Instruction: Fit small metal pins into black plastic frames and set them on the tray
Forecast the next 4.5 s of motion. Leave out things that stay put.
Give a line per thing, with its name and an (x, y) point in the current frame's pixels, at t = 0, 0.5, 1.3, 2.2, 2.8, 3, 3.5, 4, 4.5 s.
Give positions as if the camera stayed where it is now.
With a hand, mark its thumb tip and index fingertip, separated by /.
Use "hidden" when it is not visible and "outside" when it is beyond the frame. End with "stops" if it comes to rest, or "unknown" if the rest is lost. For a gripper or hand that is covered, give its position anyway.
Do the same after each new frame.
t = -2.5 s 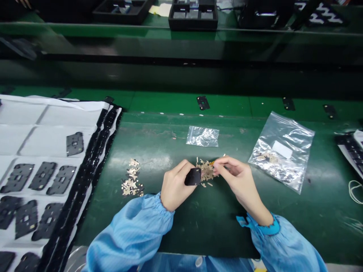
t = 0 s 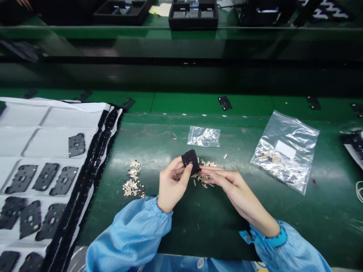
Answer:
black plastic frame: (191, 162) (191, 162) (193, 166) (195, 168) (193, 166) (193, 167) (188, 169) (192, 171) (194, 173)
small metal pin: (200, 169) (200, 170) (205, 174) (203, 176) (204, 179) (206, 176) hidden hidden hidden
left hand: (194, 165)/(192, 155) (194, 166)/(192, 156) (196, 168)/(196, 157) (198, 169)/(198, 158) (197, 169)/(195, 155) (196, 170)/(196, 156) (194, 170)/(194, 164) (198, 176)/(201, 171) (198, 179)/(203, 177)
right hand: (210, 171)/(201, 170) (212, 170)/(204, 169) (209, 177)/(206, 175) (204, 175)/(205, 176) (205, 178)/(205, 175) (209, 177)/(208, 176) (214, 174)/(205, 171) (210, 176)/(203, 179) (218, 181)/(203, 176)

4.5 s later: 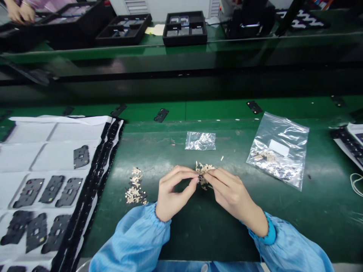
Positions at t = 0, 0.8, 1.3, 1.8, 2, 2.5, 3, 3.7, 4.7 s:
black plastic frame: (194, 177) (203, 177) (217, 109) (233, 109) stops
black plastic frame: (119, 110) (119, 110) (125, 106) (141, 100) (184, 149) (176, 226) (113, 209) (96, 238) (173, 268)
left hand: (196, 180)/(200, 178) (202, 187)/(205, 165) (128, 110)/(126, 108) (150, 107)/(148, 109) (187, 153)/(188, 147) (197, 201)/(203, 192) (136, 192)/(133, 188) (126, 202)/(126, 197) (210, 192)/(204, 191)
right hand: (214, 182)/(200, 178) (204, 167)/(197, 172) (225, 114)/(222, 114) (219, 144)/(214, 144) (201, 165)/(194, 162) (198, 191)/(198, 198) (221, 218)/(211, 208) (253, 229)/(241, 222) (208, 196)/(208, 191)

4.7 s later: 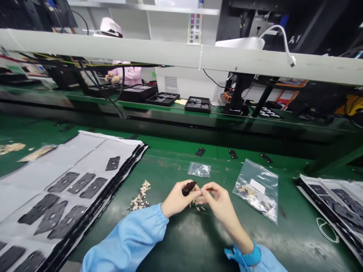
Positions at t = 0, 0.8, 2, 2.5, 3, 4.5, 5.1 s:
black plastic frame: (189, 188) (178, 182) (180, 183) (183, 182) (152, 188) (190, 182) (189, 181)
left hand: (203, 192)/(199, 195) (194, 186)/(192, 189) (191, 191)/(191, 190) (194, 194)/(192, 199) (157, 193)/(155, 192) (196, 197)/(197, 199) (197, 194)/(197, 195)
right hand: (202, 190)/(202, 193) (199, 186)/(199, 189) (196, 193)/(197, 196) (195, 193)/(194, 196) (202, 187)/(200, 190) (200, 193)/(198, 196) (204, 191)/(200, 190)

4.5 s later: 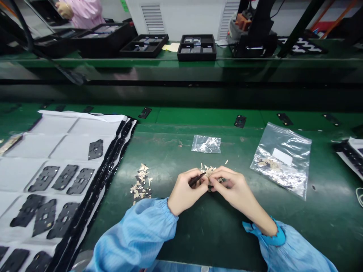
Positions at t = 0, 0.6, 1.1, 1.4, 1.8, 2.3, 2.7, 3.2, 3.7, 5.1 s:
black plastic frame: (196, 180) (193, 177) (195, 181) (193, 180) (195, 179) (195, 181) (199, 186) (192, 173) (190, 173) (196, 165)
small metal pin: (208, 177) (208, 175) (209, 178) (207, 180) (224, 164) (213, 172) (210, 176) (209, 172) (215, 174) (204, 173)
left hand: (206, 182)/(207, 186) (207, 179)/(207, 180) (208, 180)/(209, 181) (204, 181)/(206, 185) (202, 176)/(204, 178) (205, 177)/(207, 178) (208, 183)/(214, 177) (206, 172)/(207, 173) (196, 171)/(196, 170) (200, 169)/(198, 161)
right hand: (211, 180)/(209, 184) (216, 175)/(210, 174) (211, 179)/(211, 181) (210, 182)/(208, 185) (227, 165)/(227, 165) (215, 173)/(216, 175) (212, 177)/(210, 178) (214, 174)/(212, 173) (216, 173)/(216, 176) (214, 176)/(206, 174)

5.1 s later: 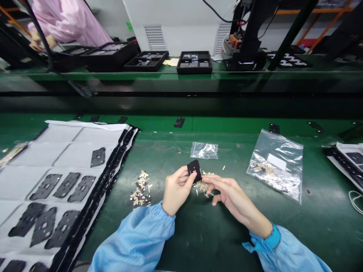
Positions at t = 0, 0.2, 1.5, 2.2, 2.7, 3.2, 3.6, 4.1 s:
black plastic frame: (194, 171) (194, 171) (199, 179) (193, 173) (197, 177) (199, 179) (200, 180) (202, 178)
small metal pin: (202, 178) (202, 178) (207, 187) (211, 176) (211, 176) (212, 177) (212, 177) hidden
left hand: (197, 174)/(196, 167) (198, 174)/(197, 167) (203, 179)/(203, 172) (196, 172)/(194, 168) (201, 178)/(197, 176) (204, 181)/(197, 185) (204, 181)/(198, 184) (203, 180)/(201, 176)
right hand: (211, 180)/(204, 179) (212, 181)/(204, 180) (208, 186)/(208, 189) (213, 179)/(214, 180) (213, 179)/(213, 177) (214, 179)/(214, 179) (214, 175)/(213, 180) (210, 181)/(208, 180)

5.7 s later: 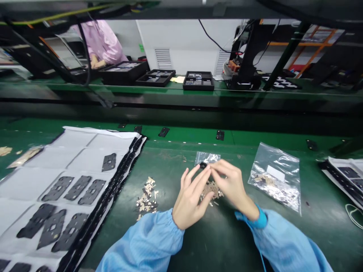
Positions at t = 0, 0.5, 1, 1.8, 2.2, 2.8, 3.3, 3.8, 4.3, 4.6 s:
black plastic frame: (204, 166) (207, 135) (214, 141) stops
black plastic frame: (164, 132) (166, 131) (202, 144) (131, 201) (148, 195) (147, 199) (192, 196) (207, 189) (203, 190) (204, 190)
left hand: (209, 190)/(212, 171) (166, 133)/(163, 133) (198, 148)/(198, 145) (147, 191)/(149, 193) (159, 192)/(157, 194) (158, 195)/(157, 197) (207, 193)/(203, 191) (217, 192)/(216, 196) (211, 194)/(210, 199) (209, 195)/(210, 199)
right hand: (212, 165)/(205, 165) (211, 139)/(207, 139) (220, 157)/(214, 159) (214, 187)/(213, 190) (214, 189)/(212, 192) (214, 188)/(212, 192) (214, 193)/(208, 192) (219, 189)/(217, 194) (215, 191)/(214, 195) (217, 194)/(211, 197)

